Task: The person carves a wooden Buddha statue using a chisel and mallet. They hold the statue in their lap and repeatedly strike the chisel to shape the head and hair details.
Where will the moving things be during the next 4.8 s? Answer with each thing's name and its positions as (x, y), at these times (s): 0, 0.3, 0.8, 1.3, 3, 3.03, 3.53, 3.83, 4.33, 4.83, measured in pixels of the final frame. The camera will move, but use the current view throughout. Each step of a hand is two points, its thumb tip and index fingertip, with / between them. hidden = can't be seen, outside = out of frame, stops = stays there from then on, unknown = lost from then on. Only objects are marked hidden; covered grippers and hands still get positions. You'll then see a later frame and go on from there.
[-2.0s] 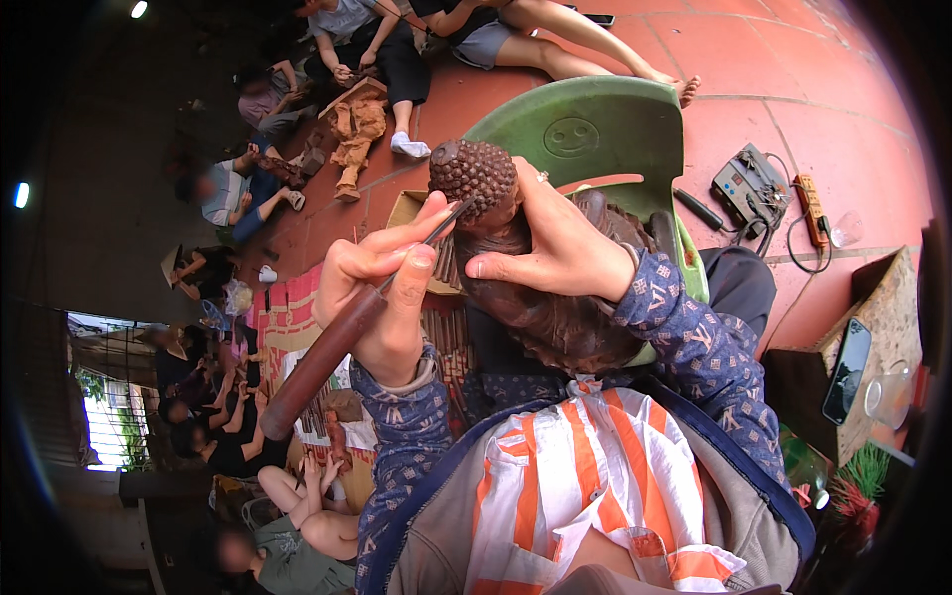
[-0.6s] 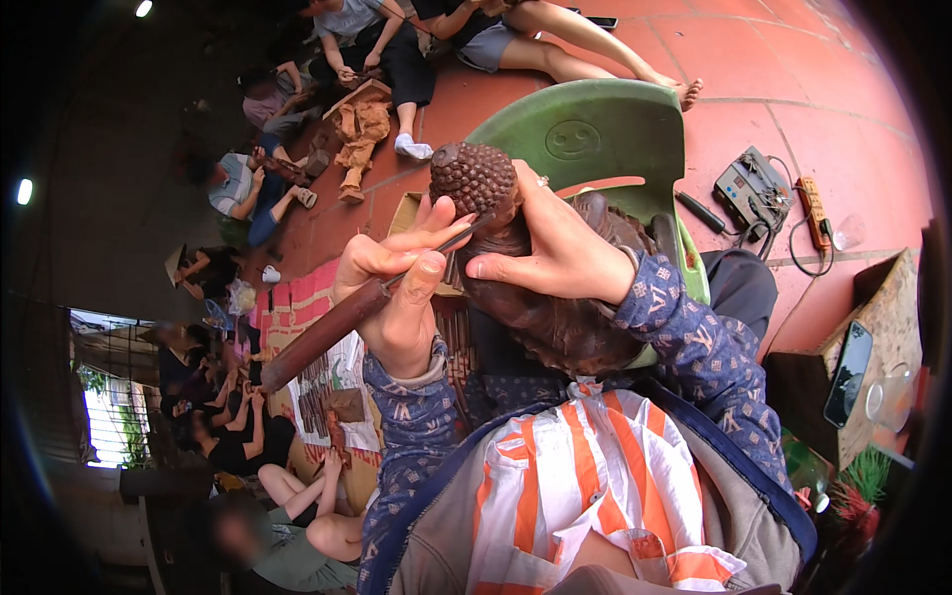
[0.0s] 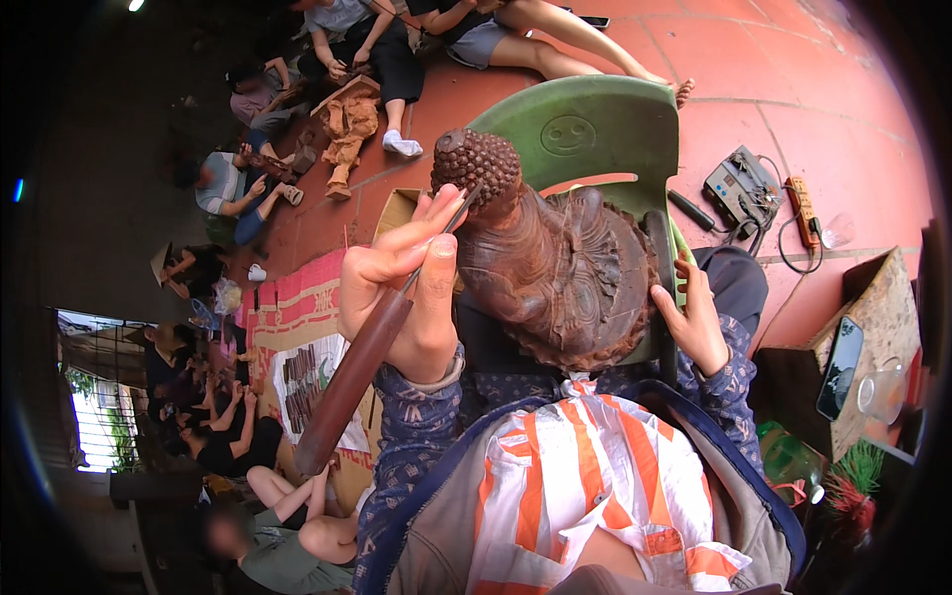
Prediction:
wooden-handled chisel: (378, 330) (354, 299) (370, 332) (380, 325) (287, 298) (289, 296) (686, 384) (699, 360) (676, 334) (689, 354)
dark wooden mallet: (659, 283) (659, 283) (659, 280) (708, 264) (730, 341) (754, 323) (822, 422) (813, 403) (803, 395) (804, 390)
left hand: (439, 236)/(409, 255) (417, 220)/(406, 238) (423, 239)/(396, 260) (434, 230)/(411, 251) (345, 283)/(366, 269) (334, 286)/(363, 267) (681, 399)/(740, 377) (699, 376)/(729, 355) (670, 362)/(709, 307) (678, 377)/(710, 318)
right hand: (658, 289)/(678, 258) (660, 300)/(679, 272) (664, 326)/(683, 278) (690, 316)/(708, 263) (689, 431)/(684, 355) (705, 414)/(700, 341) (769, 341)/(798, 333) (776, 315)/(796, 325) (757, 315)/(777, 317) (783, 302)/(796, 317)

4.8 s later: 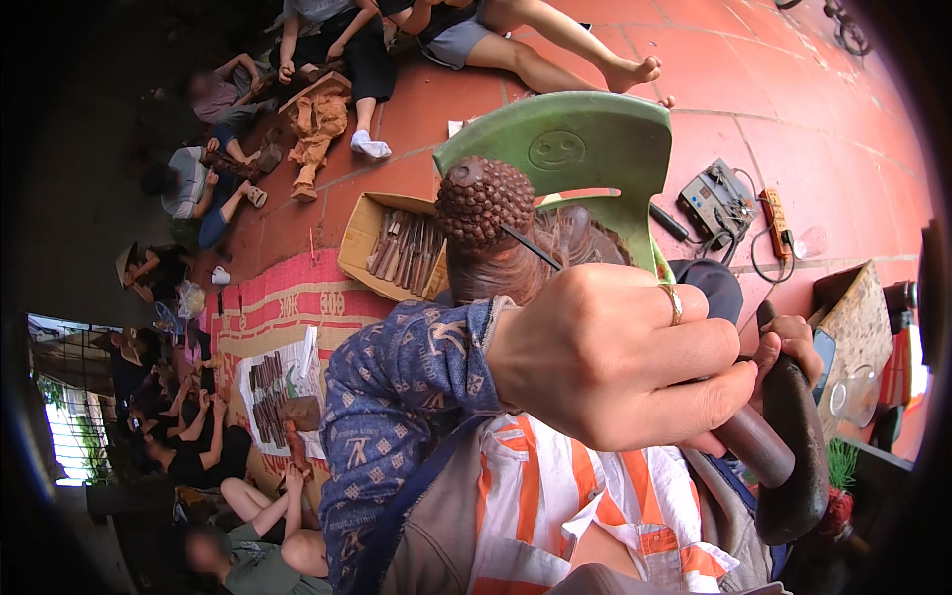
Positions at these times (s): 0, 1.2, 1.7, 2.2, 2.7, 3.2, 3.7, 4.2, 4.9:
wooden-handled chisel: (699, 399) (622, 407) (633, 435) (612, 440) (600, 432) (701, 383) (680, 312) (712, 345) (720, 330)
dark wooden mallet: (790, 416) (796, 458) (769, 502) (755, 532) (752, 526) (791, 427) (778, 378) (795, 368) (801, 361)
left hand: (686, 418)/(723, 367) (630, 479)/(644, 412) (633, 493)/(626, 420) (597, 531)/(619, 431) (592, 506)/(586, 429) (704, 437)/(730, 394) (706, 367)/(705, 313) (720, 398)/(724, 331) (729, 376)/(732, 305)
right hand: (773, 333)/(783, 345) (773, 363)/(794, 370) (819, 395)/(833, 425) (824, 422)/(833, 458) (820, 412)/(826, 446) (768, 335)/(787, 346) (721, 310)/(737, 317) (724, 301)/(743, 310) (733, 290)/(753, 299)

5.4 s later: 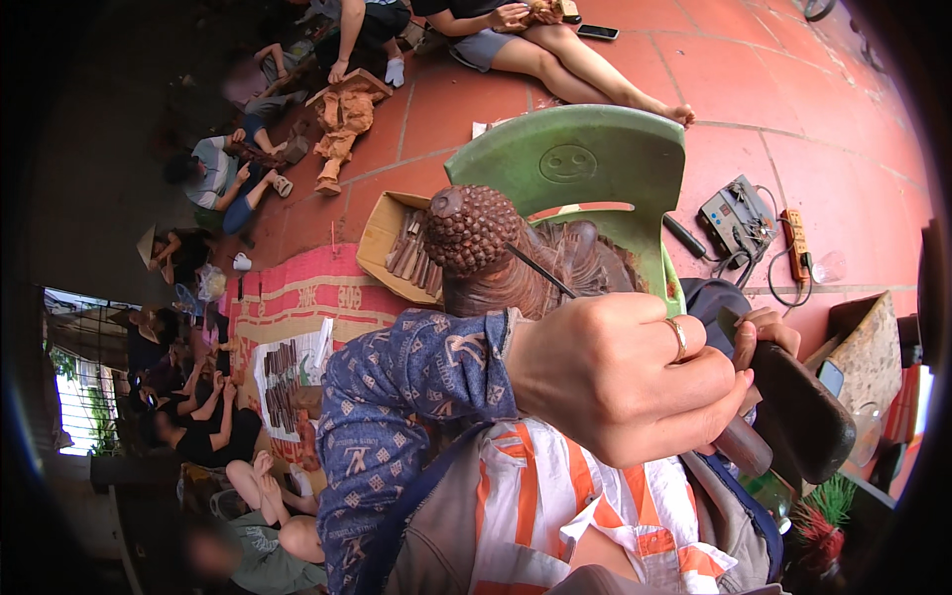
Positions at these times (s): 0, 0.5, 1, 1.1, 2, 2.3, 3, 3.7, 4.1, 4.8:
wooden-handled chisel: (677, 379) (639, 422) (636, 421) (642, 412) (705, 370) (678, 362) (674, 382) (479, 341) (492, 320) (438, 260)
dark wooden mallet: (796, 402) (799, 452) (762, 474) (768, 474) (809, 431) (805, 406) (773, 319) (628, 227) (629, 230) (713, 288)
dark wooden Buddha statue: (521, 275) (521, 275) (521, 275) (521, 275) (521, 275) (521, 275) (521, 275) (542, 297) (550, 293) (537, 281)
left hand: (673, 397)/(724, 379) (649, 434)/(688, 427) (641, 445)/(673, 429) (647, 418)/(671, 401) (715, 411)/(729, 353) (690, 397)/(726, 377) (678, 403)/(712, 343) (515, 329)/(442, 254) (510, 320)/(457, 230) (478, 293)/(456, 207)
right hand: (743, 319)/(759, 331) (772, 355)/(788, 369) (787, 370)/(805, 395) (787, 363)/(802, 387) (750, 323)/(768, 333) (749, 325)/(765, 337) (712, 319)/(721, 330) (611, 268)/(611, 244) (619, 279)/(626, 259) (671, 314)/(669, 288)

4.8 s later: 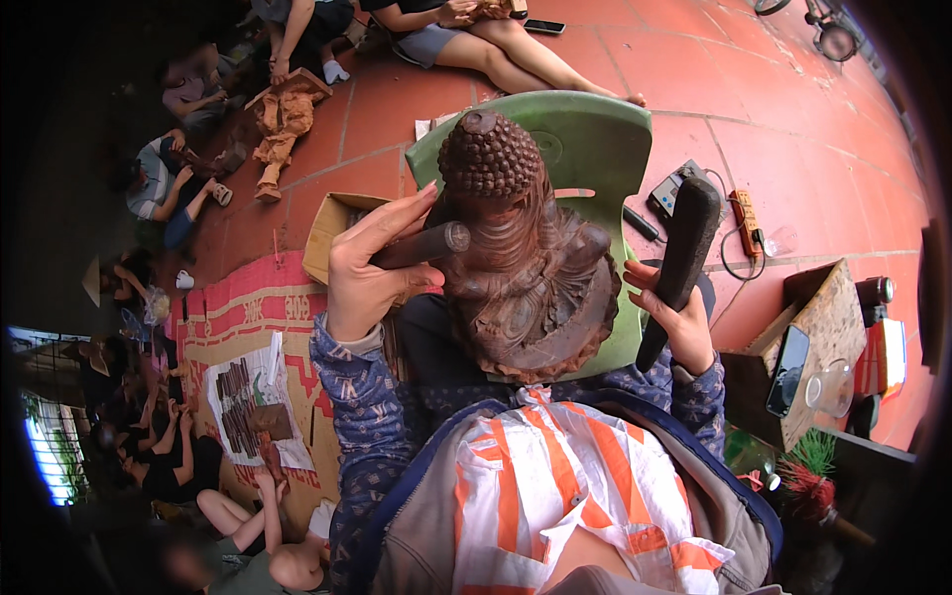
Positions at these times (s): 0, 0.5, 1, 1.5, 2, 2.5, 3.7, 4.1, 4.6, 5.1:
wooden-handled chisel: (409, 250) (690, 369) (713, 246) (741, 236) (750, 270) (741, 332) (740, 315) (730, 277) (726, 326) (693, 347)
dark wooden mallet: (681, 265) (799, 375) (837, 372) (873, 360) (893, 432) hidden (868, 435) (872, 424) (849, 393) (835, 393)
dark wooden Buddha statue: (521, 265) (493, 230) stops
left hand: (454, 283)/(426, 193) (675, 375)/(716, 352) (760, 340)/(750, 287) (804, 320)/(770, 247) (786, 357)/(756, 279) (756, 457)/(772, 319) (754, 421)/(756, 319) (787, 394)/(790, 282) (759, 408)/(740, 334) (721, 455)/(700, 353)
right hand: (643, 293)/(637, 269) (729, 308)/(751, 301) (743, 299)/(775, 285) (800, 274)/(828, 277) (838, 295)/(853, 306) (842, 313)/(858, 326) (821, 347)/(836, 327) (823, 338)/(839, 293) (772, 313)/(795, 290) (779, 305)/(800, 308)

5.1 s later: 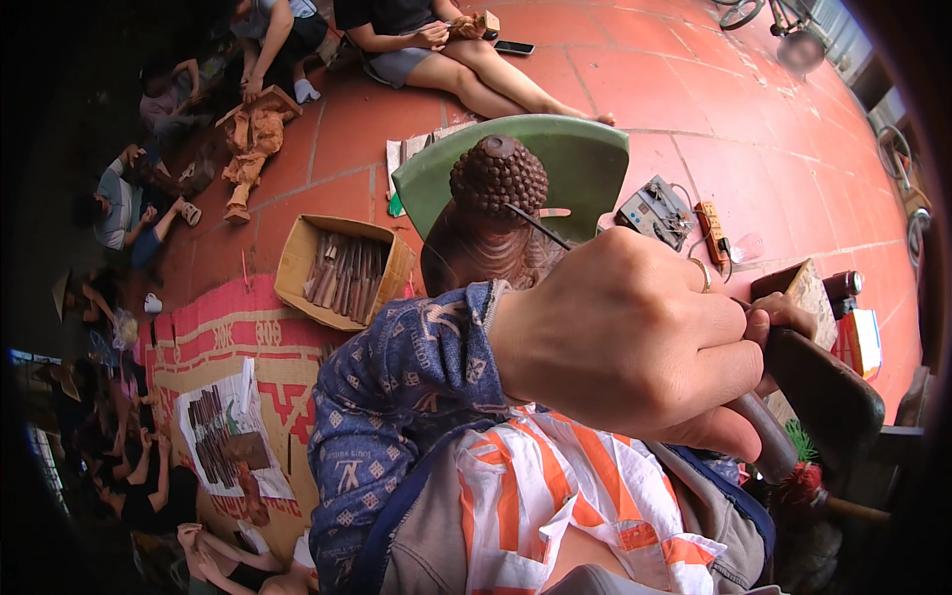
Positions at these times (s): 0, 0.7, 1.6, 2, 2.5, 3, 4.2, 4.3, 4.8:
wooden-handled chisel: (692, 357) (676, 387) (639, 395) (654, 364) (693, 268) (701, 160) (634, 310) (642, 306) (485, 356)
dark wooden mallet: (815, 384) (797, 432) (603, 298) stops
dark wooden Buddha statue: (491, 253) (491, 253) (491, 253) (491, 253) (491, 253) (491, 253) (517, 272) (520, 272) (538, 246)
left hand: (724, 447)/(698, 362) (687, 478)/(676, 393) (628, 402)/(680, 393) (632, 380)/(671, 344) (540, 322)/(544, 297) (519, 246)/(426, 137) (510, 222)/(467, 147) (512, 222)/(469, 147) (547, 415)/(525, 325)
right hand: (755, 313)/(775, 314) (789, 323)/(807, 343) (593, 346)/(615, 308) (660, 397)/(651, 307) (712, 283)/(685, 238) (610, 179)/(629, 175) (584, 278)/(604, 240) (584, 277)/(612, 241) (520, 389)/(530, 368)

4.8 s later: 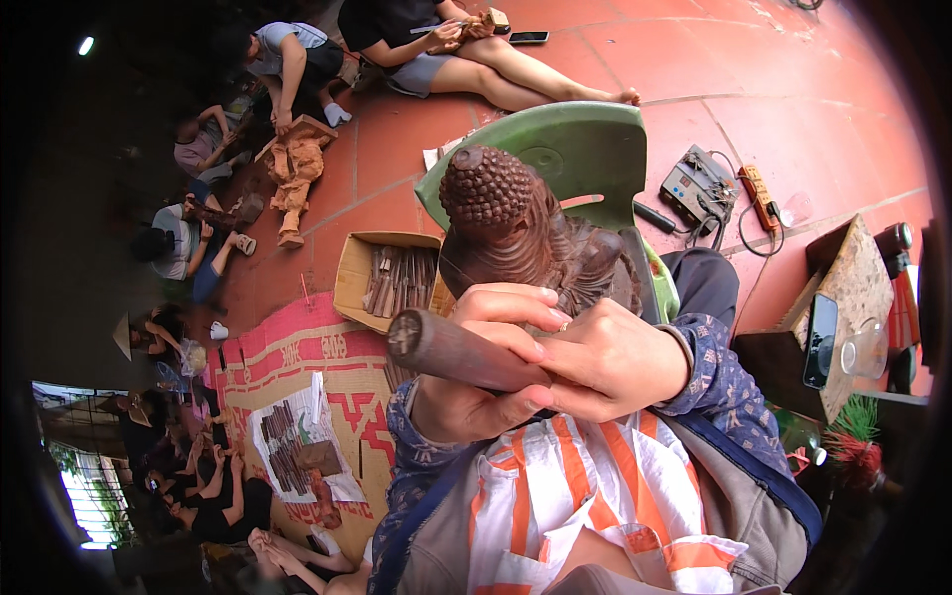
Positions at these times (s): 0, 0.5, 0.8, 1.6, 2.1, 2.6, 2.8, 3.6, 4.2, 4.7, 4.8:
wooden-handled chisel: (498, 366) (347, 341) (343, 332) (334, 316) (334, 290) (312, 326) (260, 321) (667, 376) (666, 295) (671, 282) (667, 285)
dark wooden Buddha statue: (528, 260) (528, 260) (541, 286) (538, 285) (536, 290) (535, 291) (540, 290) (515, 276) (525, 283) stops
left hand: (545, 424)/(523, 337) (453, 321)/(418, 303) (427, 255)/(386, 263) (429, 238)/(387, 250) (401, 227)/(388, 250) (368, 261)/(354, 275) (367, 291)/(355, 288) (534, 370)/(527, 355) (554, 258)/(463, 122) (548, 235)/(502, 151) (548, 235)/(502, 151)
right hand: (543, 393)/(553, 372) (551, 300)/(574, 274) (493, 271)/(508, 138) (489, 264)/(496, 140) (486, 264)/(497, 142) (489, 267)/(494, 149) (496, 270)/(506, 144) (615, 416)/(606, 373) (622, 383)/(648, 310) (603, 343)/(647, 285) (592, 347)/(646, 288)

